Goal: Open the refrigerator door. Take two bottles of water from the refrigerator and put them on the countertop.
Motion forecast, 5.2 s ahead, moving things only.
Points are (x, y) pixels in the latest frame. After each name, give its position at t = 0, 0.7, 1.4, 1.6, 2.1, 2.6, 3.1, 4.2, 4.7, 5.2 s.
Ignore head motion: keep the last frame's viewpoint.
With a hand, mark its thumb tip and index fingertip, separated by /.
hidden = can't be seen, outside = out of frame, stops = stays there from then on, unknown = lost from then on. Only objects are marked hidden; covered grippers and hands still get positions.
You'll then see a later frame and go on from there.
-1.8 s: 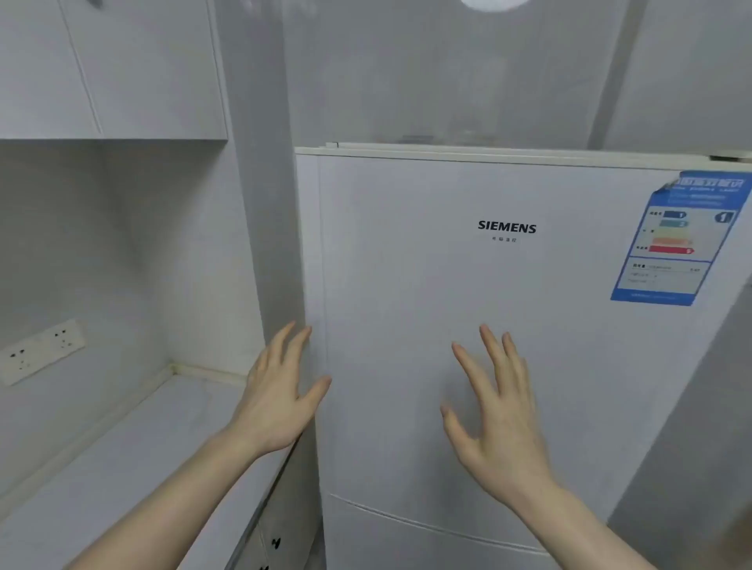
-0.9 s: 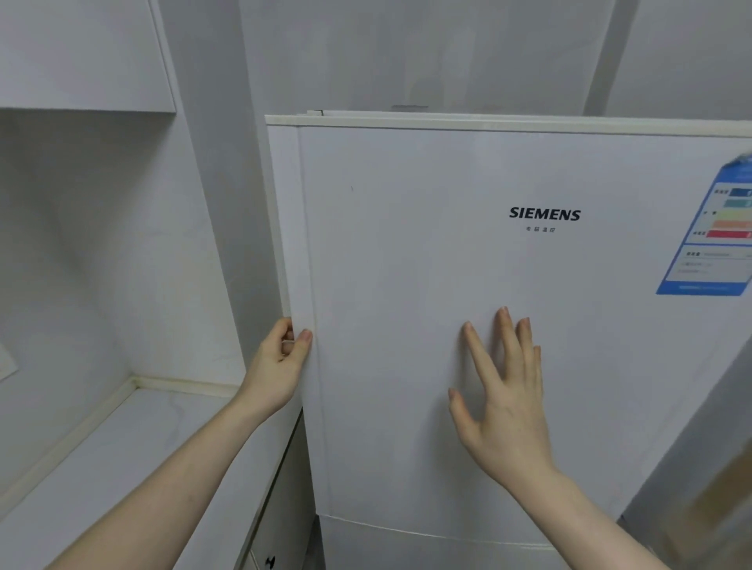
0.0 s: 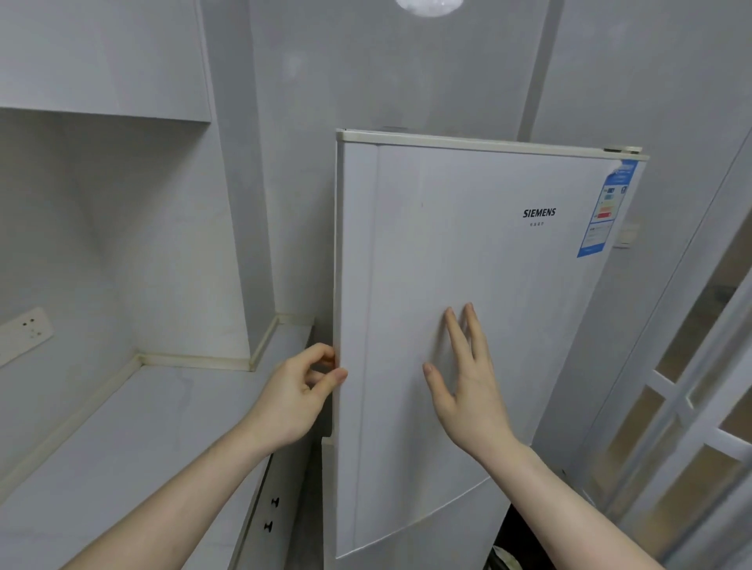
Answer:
white refrigerator door: (458, 323) (633, 446) outside outside outside outside outside stops
small blue-capped water bottle: hidden hidden outside outside outside outside outside (742, 490) outside hidden
left hand: (344, 370)/(349, 366) (506, 559)/(525, 542) (572, 508)/(547, 453) (596, 546)/(570, 493) outside/(658, 527) outside/(686, 522) (629, 524)/(635, 475) (721, 452)/(729, 432) (632, 506)/(646, 475) unknown
right hand: (430, 364)/(453, 310) (608, 542)/(669, 410) outside outside outside outside outside outside outside unknown

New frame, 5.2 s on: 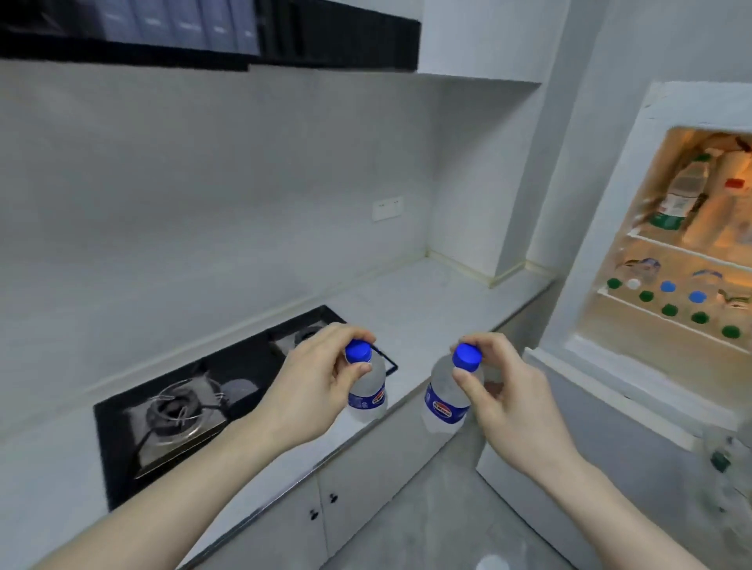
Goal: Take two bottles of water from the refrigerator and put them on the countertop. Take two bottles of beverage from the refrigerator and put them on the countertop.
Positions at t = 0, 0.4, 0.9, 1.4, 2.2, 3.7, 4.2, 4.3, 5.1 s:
small blue-capped water bottle: (365, 382) (116, 470) outside outside hidden hidden hidden hidden hidden
small blue-capped water bottle: (450, 391) (228, 425) outside outside outside hidden hidden hidden hidden
left hand: (364, 363)/(372, 343) (104, 449)/(113, 422) outside unknown
right hand: (459, 372)/(462, 350) (223, 403)/(219, 380) outside outside unknown

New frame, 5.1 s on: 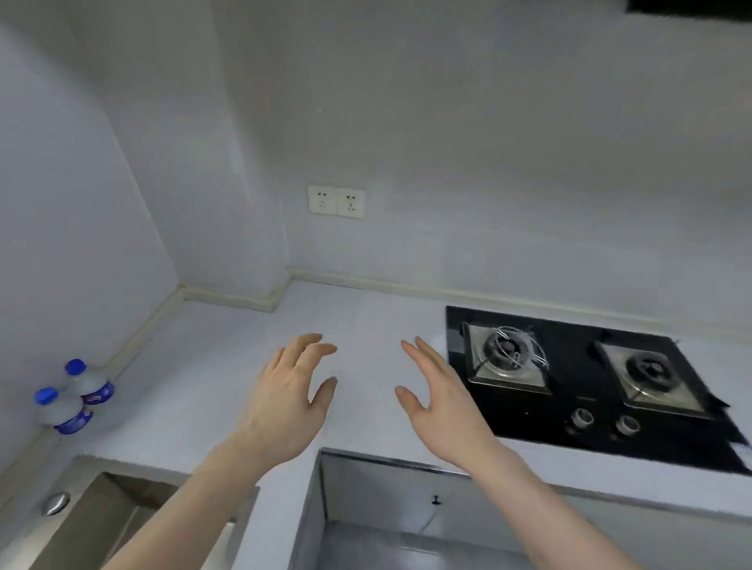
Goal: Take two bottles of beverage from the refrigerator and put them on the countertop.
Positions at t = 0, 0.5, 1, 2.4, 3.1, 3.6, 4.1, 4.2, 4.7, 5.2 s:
left hand: (329, 380)/(331, 352) outside outside unknown
right hand: (400, 386)/(404, 338) outside outside unknown

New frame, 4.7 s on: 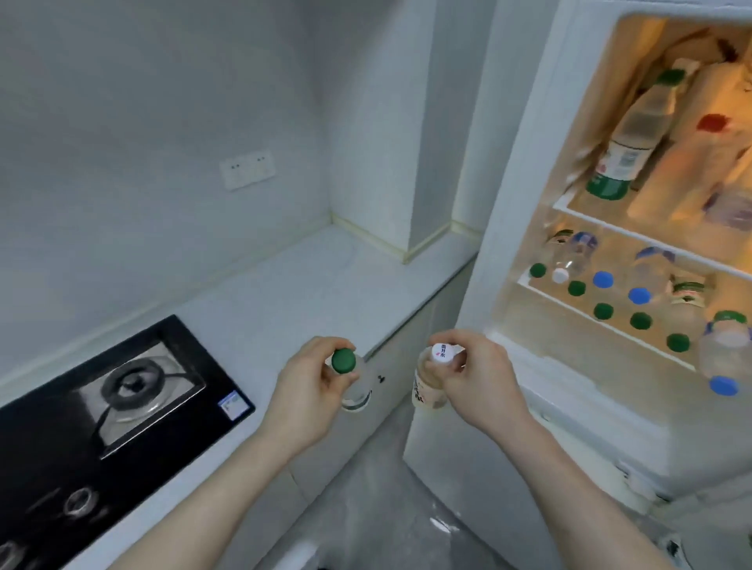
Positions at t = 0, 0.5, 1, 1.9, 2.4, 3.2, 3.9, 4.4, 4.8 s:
tall green-capped clear bottle: (351, 382) outside hidden hidden hidden hidden hidden hidden hidden
white-capped yellow drink bottle: (431, 377) (112, 525) outside hidden hidden hidden hidden hidden hidden
left hand: (351, 376)/(355, 354) outside unknown
right hand: (437, 364)/(428, 346) (77, 516)/(42, 512) unknown

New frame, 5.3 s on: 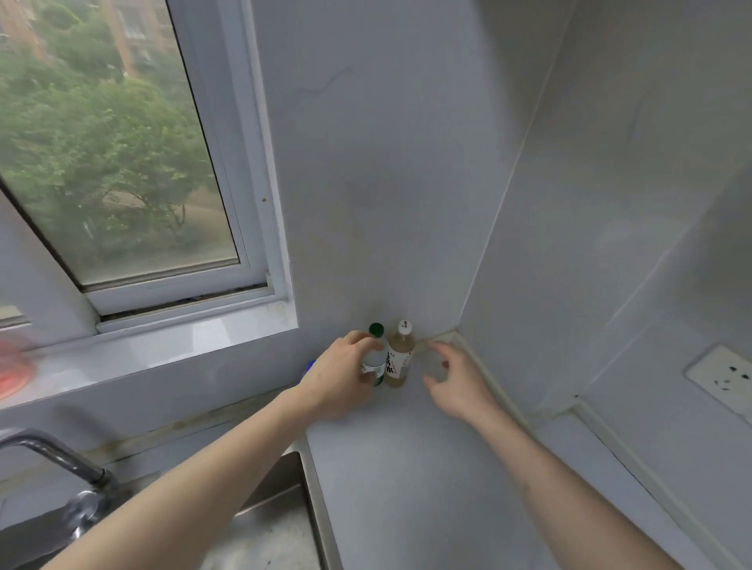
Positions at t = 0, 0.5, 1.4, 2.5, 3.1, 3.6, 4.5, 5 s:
left hand: (367, 371)/(379, 347) outside/(506, 541) unknown
right hand: (426, 380)/(426, 346) outside unknown

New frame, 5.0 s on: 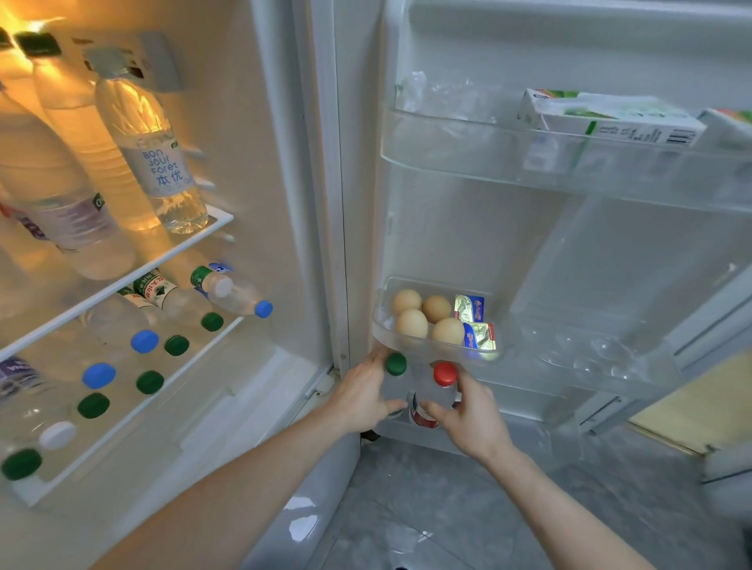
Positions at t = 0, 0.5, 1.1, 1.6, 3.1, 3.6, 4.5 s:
green-capped clear bottle: (397, 385) (348, 391) (164, 478) outside hidden hidden hidden
red-capped bottle with red label: (436, 396) (420, 396) (261, 423) (179, 533) hidden hidden hidden
left hand: (409, 401)/(399, 345) (367, 409)/(344, 362) (202, 477)/(152, 432) outside unknown
right hand: (423, 403)/(435, 370) (409, 413)/(410, 371) (261, 440)/(241, 396) (179, 546)/(127, 523) unknown

